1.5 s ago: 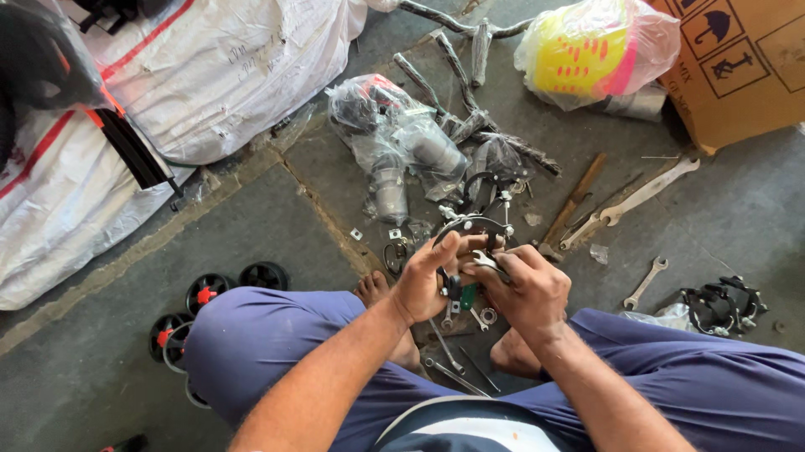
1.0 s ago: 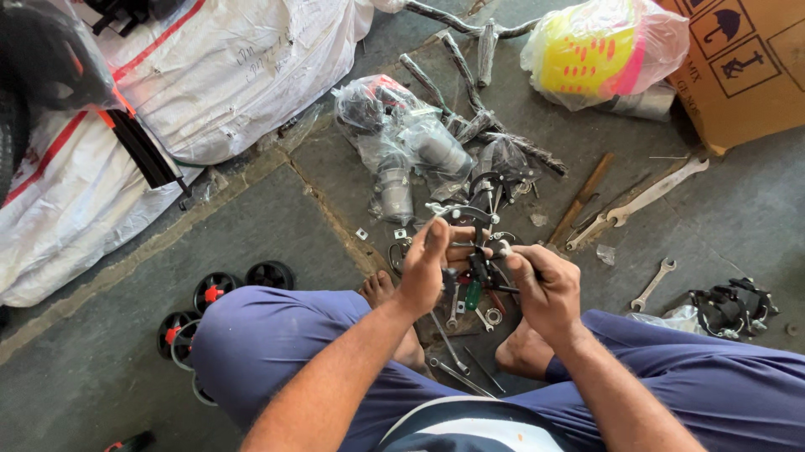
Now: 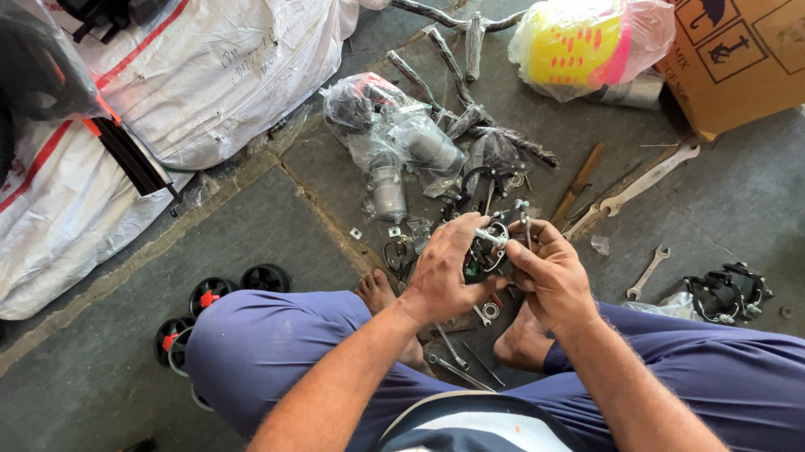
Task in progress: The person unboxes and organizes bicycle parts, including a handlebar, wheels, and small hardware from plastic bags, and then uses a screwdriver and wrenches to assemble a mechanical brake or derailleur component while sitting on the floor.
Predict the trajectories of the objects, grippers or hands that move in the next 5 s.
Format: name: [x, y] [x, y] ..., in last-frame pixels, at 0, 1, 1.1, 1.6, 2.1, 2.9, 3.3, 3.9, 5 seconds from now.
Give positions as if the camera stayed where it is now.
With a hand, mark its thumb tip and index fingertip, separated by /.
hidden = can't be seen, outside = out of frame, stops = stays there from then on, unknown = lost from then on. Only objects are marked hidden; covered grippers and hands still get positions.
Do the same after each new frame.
black bicycle brake caliper: [487, 244] [464, 229] [468, 228] [489, 273] [484, 258] [498, 264] [489, 262] [491, 265] [489, 258]
small steel open-end wrench: [527, 231] [507, 247] [527, 243] [522, 267] [506, 259] [528, 269] [536, 266] [526, 242] [518, 253]
left hand: [506, 283]/[486, 215] [454, 232]/[481, 215] [441, 225]/[460, 199] [501, 309]/[511, 263] [482, 278]/[484, 229] [493, 256]/[514, 248] [480, 245]/[500, 252] [492, 254]/[500, 247] [493, 251]/[501, 243]
right hand: [514, 245]/[516, 231] [499, 253]/[489, 249] [506, 249]/[498, 239] [511, 273]/[510, 252] [500, 264]/[499, 260] [515, 272]/[521, 250] [517, 274]/[522, 254] [531, 275]/[507, 252] [524, 269]/[521, 253]

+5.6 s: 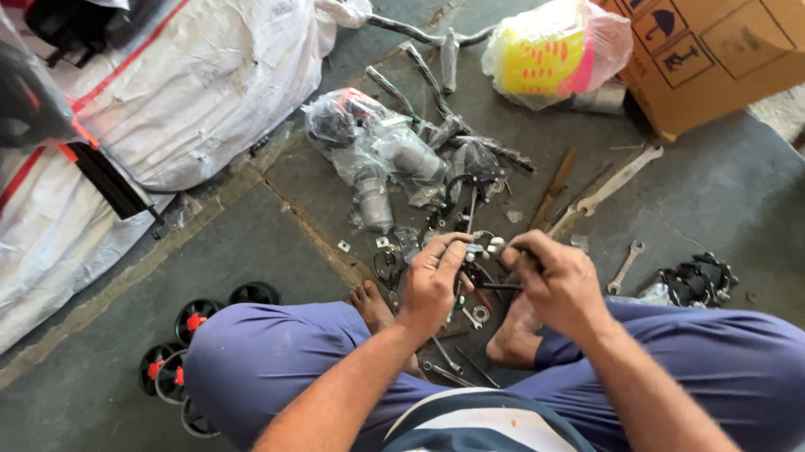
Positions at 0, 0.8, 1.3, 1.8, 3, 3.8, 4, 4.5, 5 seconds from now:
black bicycle brake caliper: [474, 257] [474, 262] [478, 276] [474, 274] [455, 251] [487, 269] [499, 297] [487, 273] [475, 265]
small steel open-end wrench: [521, 256] [495, 264] [500, 276] [497, 281] [498, 273] [509, 282] [545, 289] [516, 283] [516, 273]
left hand: [458, 245]/[473, 241] [471, 246]/[475, 240] [483, 261]/[492, 265] [477, 252]/[481, 260] [446, 230]/[467, 256] [488, 262]/[491, 273] [494, 276]/[494, 292] [475, 240]/[494, 283] [471, 240]/[479, 266]
right hand: [508, 258]/[512, 252] [492, 273]/[493, 259] [518, 291]/[502, 275] [493, 281]/[498, 279] [494, 277]/[489, 270] [523, 300]/[518, 287] [537, 302]/[527, 278] [502, 284]/[499, 258] [510, 282]/[508, 260]

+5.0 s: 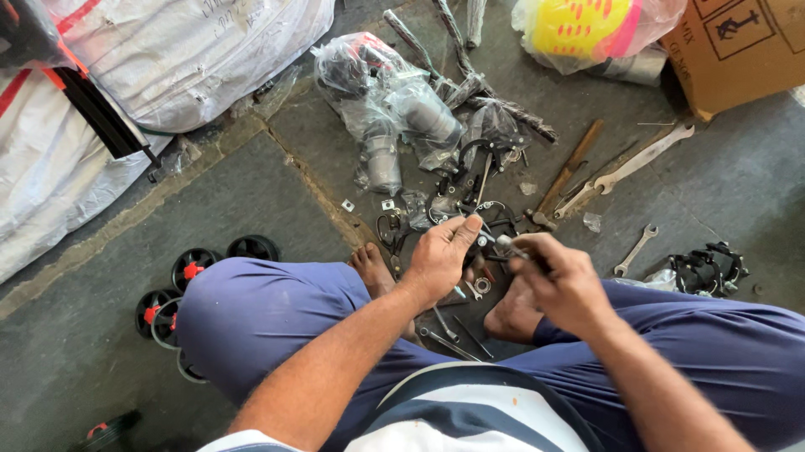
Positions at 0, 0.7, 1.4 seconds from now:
black bicycle brake caliper: [479, 244] [468, 240] [491, 267]
small steel open-end wrench: [522, 254] [496, 249] hidden
left hand: [477, 218]/[483, 245] [472, 219]/[472, 224] [514, 272]/[506, 264]
right hand: [515, 262]/[515, 240] [492, 249]/[496, 246] [509, 256]/[491, 252]

